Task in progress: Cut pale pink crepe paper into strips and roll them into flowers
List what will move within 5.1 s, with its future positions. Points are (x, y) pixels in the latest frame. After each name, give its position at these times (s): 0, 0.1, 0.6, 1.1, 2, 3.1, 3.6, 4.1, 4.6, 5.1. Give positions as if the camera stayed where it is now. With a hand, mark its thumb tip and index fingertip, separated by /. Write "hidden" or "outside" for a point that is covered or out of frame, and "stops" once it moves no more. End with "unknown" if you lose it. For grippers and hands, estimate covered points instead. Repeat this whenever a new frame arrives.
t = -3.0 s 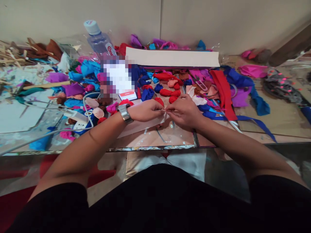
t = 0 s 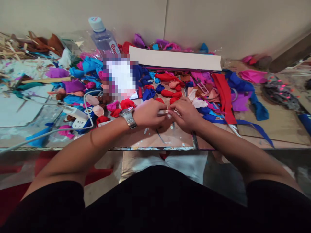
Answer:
left hand: (168, 116)/(163, 116) (170, 115)/(164, 116) (167, 111)/(160, 115) (158, 111)/(158, 114) (156, 107)/(155, 111) (166, 116)/(157, 119) (168, 117)/(158, 120) (165, 118)/(163, 122) (165, 117)/(164, 122) (165, 115)/(162, 120)
right hand: (169, 113)/(169, 113) (169, 112)/(169, 112) (169, 111)/(170, 111) (171, 111)/(172, 111) (175, 107)/(176, 108) (168, 116)/(167, 115) stops

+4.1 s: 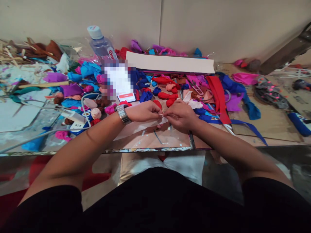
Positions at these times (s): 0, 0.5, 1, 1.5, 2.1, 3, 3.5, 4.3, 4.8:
pale pink crepe paper strip: (162, 119) (162, 119) (162, 118) (162, 118) (164, 115) (168, 113) (167, 114) (167, 115) (165, 114)
left hand: (162, 119)/(160, 123) (162, 118)/(161, 123) (162, 116)/(159, 121) (163, 115)/(157, 120) (165, 113)/(159, 118) (166, 112)/(163, 114) (164, 115)/(163, 115) (165, 115)/(163, 116) (156, 113)/(160, 115)
right hand: (166, 117)/(164, 117) (166, 119)/(164, 118) (165, 118)/(164, 117) (166, 116)/(164, 116) (166, 113)/(166, 113) (168, 113)/(169, 113) stops

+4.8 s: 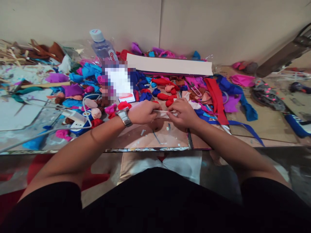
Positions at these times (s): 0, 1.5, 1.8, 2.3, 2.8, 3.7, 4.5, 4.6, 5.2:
left hand: (155, 114)/(159, 115) (163, 117)/(155, 121) (164, 118)/(154, 121) (165, 117)/(157, 121) (165, 113)/(162, 120) (161, 118)/(161, 120) (163, 116)/(159, 120) (165, 115)/(161, 121) (163, 114)/(159, 119)

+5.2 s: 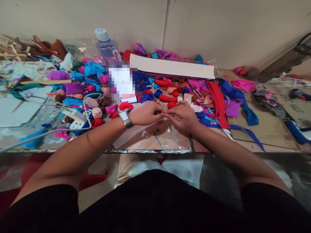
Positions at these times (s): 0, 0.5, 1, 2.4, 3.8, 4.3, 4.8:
pale pink crepe paper strip: (163, 116) (167, 116) (167, 116) (165, 117) (166, 101) (169, 112) (165, 116)
left hand: (166, 116)/(161, 121) (167, 115)/(161, 117) (169, 116)/(162, 119) (161, 118)/(159, 121) (158, 106)/(157, 111) (159, 116)/(155, 117) (161, 116)/(157, 117)
right hand: (166, 116)/(166, 116) (168, 115)/(168, 115) (167, 115)/(168, 115) (168, 116)/(167, 114) (184, 97)/(182, 98) (181, 108)/(172, 104) (167, 115)/(166, 115)

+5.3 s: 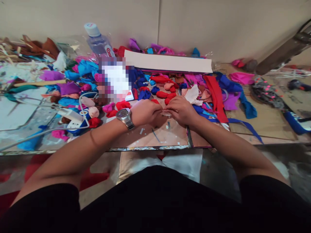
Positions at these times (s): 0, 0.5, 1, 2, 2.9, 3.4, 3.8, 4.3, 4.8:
pale pink crepe paper strip: (165, 113) (163, 114) (162, 114) (162, 117) (156, 115) (163, 114) (159, 115) (154, 116) (163, 113)
left hand: (161, 111)/(157, 114) (163, 113)/(154, 119) (165, 115)/(154, 120) (162, 118)/(156, 123) (131, 116)/(135, 115) (166, 116)/(160, 117) (153, 113)/(147, 117) (139, 114)/(139, 111) (165, 114)/(155, 118)
right hand: (164, 111)/(163, 111) (164, 113)/(166, 111) (163, 114)/(162, 113) (163, 115)/(164, 114) (168, 113)/(169, 114) (165, 115)/(166, 117) (166, 115)/(168, 116) (167, 114)/(168, 116) (166, 113)/(165, 113)

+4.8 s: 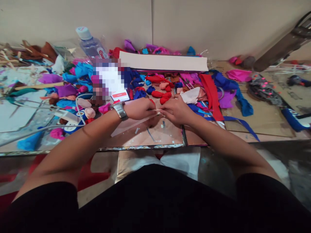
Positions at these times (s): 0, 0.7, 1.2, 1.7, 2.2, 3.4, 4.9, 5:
left hand: (159, 113)/(150, 117) (160, 112)/(151, 118) (160, 112)/(157, 118) (158, 108)/(158, 116) (157, 110)/(152, 115) (158, 112)/(154, 115) stops

